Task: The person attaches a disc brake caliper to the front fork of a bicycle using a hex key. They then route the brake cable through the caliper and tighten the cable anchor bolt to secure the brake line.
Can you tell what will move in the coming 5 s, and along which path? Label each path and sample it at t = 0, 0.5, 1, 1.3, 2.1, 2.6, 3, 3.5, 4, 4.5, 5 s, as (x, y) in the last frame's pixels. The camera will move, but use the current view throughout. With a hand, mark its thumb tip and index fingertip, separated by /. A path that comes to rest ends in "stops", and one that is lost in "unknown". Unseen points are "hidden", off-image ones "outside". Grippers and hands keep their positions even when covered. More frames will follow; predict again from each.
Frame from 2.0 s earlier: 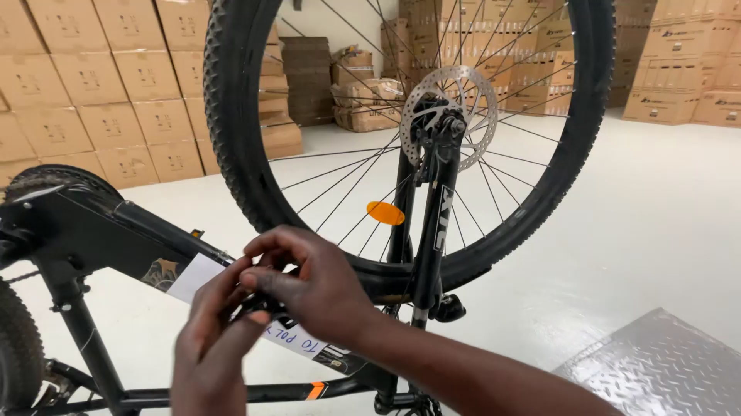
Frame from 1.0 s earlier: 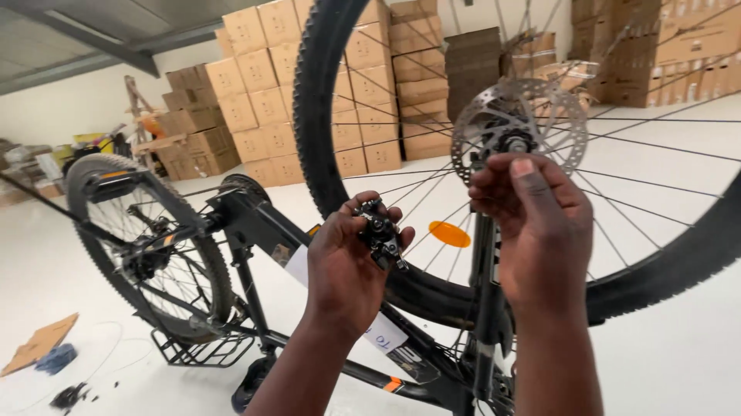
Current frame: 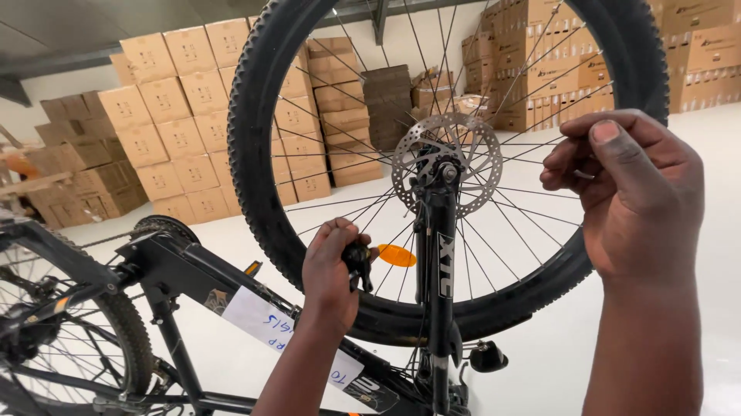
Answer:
black disc brake caliper: (358, 261) (385, 207) (396, 190) (398, 167) (417, 196) (417, 207) (420, 211) (424, 206) (423, 203) (421, 204) (416, 211)
left hand: (352, 230)/(350, 233) (385, 180)/(382, 178) (392, 170)/(393, 172) (402, 162)/(400, 167) (410, 172)/(398, 168) (414, 180)/(396, 172) (414, 184)/(397, 180) (415, 178)/(405, 178) (403, 196)/(395, 184) (401, 189)/(397, 184) (399, 191)/(396, 192)
right hand: (599, 127)/(571, 130) (651, 122)/(610, 124) (696, 130)/(649, 126) (689, 136)/(647, 133) (654, 149)/(618, 148) (495, 203)/(490, 188) (480, 207)/(475, 191) (462, 201)/(465, 179) (440, 197)/(445, 184) (437, 202)/(446, 188) (431, 204)/(441, 183)

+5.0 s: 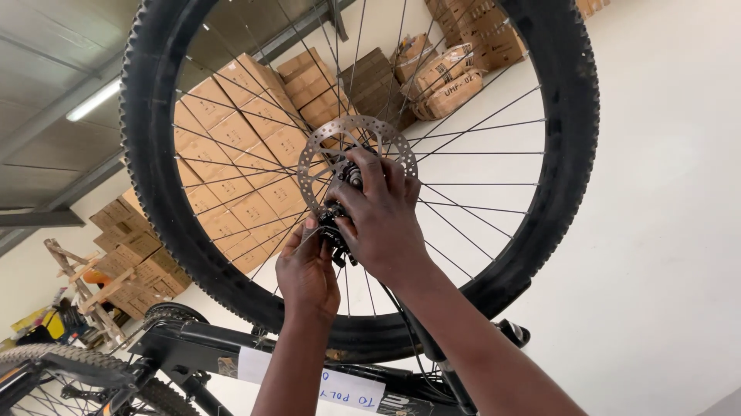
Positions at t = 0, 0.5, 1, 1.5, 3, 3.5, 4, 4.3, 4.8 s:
black disc brake caliper: (332, 232) (325, 233) (324, 231) (316, 231) (315, 219) (321, 228) stops
left hand: (312, 217)/(315, 216) (301, 219)/(308, 216) (296, 204)/(304, 199) (266, 197)/(293, 195) (314, 237)/(291, 188) (287, 214)/(306, 216) (301, 209)/(309, 215) (300, 217)/(312, 220) (299, 212)/(308, 214)
right hand: (340, 221)/(336, 199) (327, 216)/(316, 198) (313, 210)/(314, 204) (311, 217)/(315, 207) (320, 201)/(328, 197) (319, 205)/(325, 199) (318, 205)/(324, 203) (321, 212)/(325, 207) (347, 166)/(343, 152)

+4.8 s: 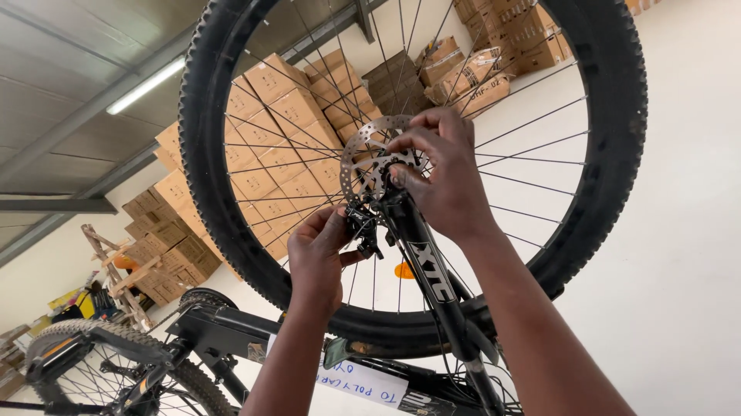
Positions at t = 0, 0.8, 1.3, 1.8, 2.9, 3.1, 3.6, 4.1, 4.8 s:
black disc brake caliper: (361, 228) (357, 225) (357, 226) (357, 230) (357, 238) (351, 239) (349, 245) (351, 247) (341, 252)
left hand: (344, 207)/(350, 210) (338, 211)/(341, 207) (339, 211)/(342, 207) (339, 214)/(346, 211) (341, 227)/(345, 219) (322, 225)/(343, 214) (325, 231)/(347, 221) (332, 228)/(354, 224) (357, 230)/(348, 218)
right hand: (394, 165)/(393, 151) (390, 178)/(387, 177) (390, 177)/(388, 178) (390, 178)/(387, 176) (353, 217)/(360, 213) (344, 221)/(351, 215) (341, 218)/(349, 217) (343, 229)/(351, 220) (334, 235)/(348, 229)

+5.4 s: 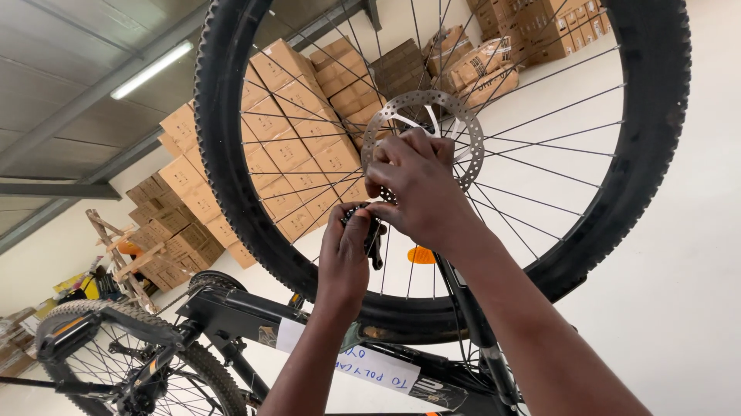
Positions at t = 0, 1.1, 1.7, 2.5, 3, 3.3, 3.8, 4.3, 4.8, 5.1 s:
black disc brake caliper: (370, 231) (383, 205) (382, 207) (401, 203) (403, 207) (393, 206) (389, 204) (393, 196) (391, 204) (389, 206)
left hand: (353, 213)/(370, 208) (359, 180)/(372, 187) (362, 181)/(375, 188) (381, 178)/(393, 179) (377, 176)/(397, 170) (355, 175)/(396, 174) (347, 166)/(399, 164) (354, 153)/(403, 152) (354, 163)/(384, 163) (365, 196)/(365, 185)
right hand: (360, 211)/(377, 194) (401, 199)/(399, 184) (410, 180)/(416, 178) (416, 179)/(426, 177) (412, 183)/(408, 179) (392, 188)/(391, 177) (391, 192)/(392, 180) (399, 213)/(393, 182) (392, 217)/(385, 184) (393, 217)/(379, 181)

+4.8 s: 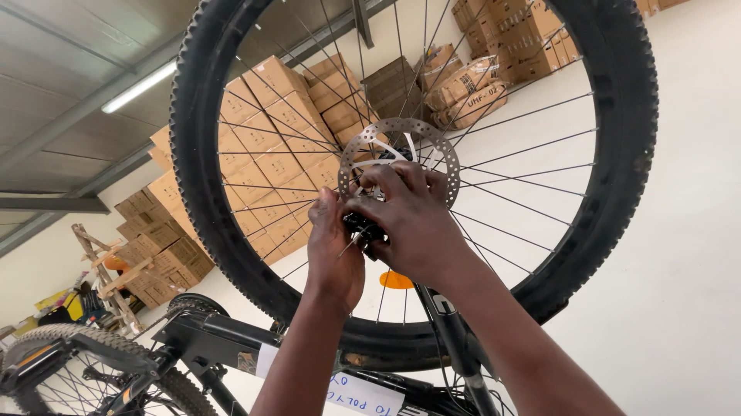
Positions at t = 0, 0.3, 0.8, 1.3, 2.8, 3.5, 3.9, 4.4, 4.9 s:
left hand: (324, 188)/(357, 188) (339, 220)/(339, 209) (347, 222)/(345, 215) (349, 219)/(340, 210) (345, 219)/(342, 213) (344, 219)/(340, 211) (344, 220)/(342, 216) stops

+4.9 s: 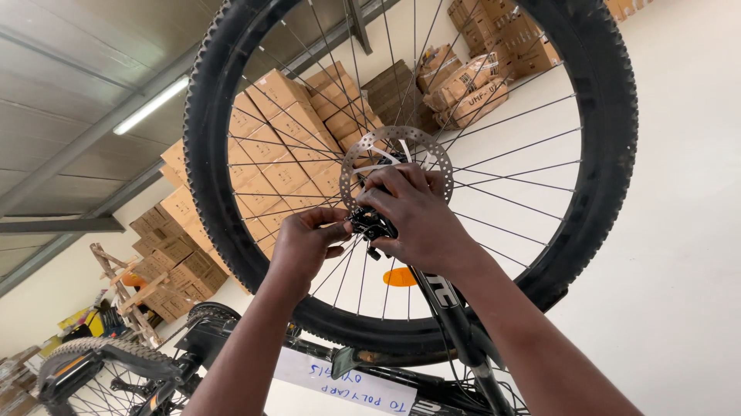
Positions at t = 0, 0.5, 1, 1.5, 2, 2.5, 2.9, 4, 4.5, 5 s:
right hand: (378, 244)/(365, 205) (376, 246)/(363, 205) (375, 247)/(364, 202) (375, 227)/(366, 194) (378, 221)/(368, 192) (380, 215)/(370, 189) (381, 214)/(370, 188) (379, 214)/(369, 189) (379, 210)/(369, 187) (386, 206)/(375, 182)

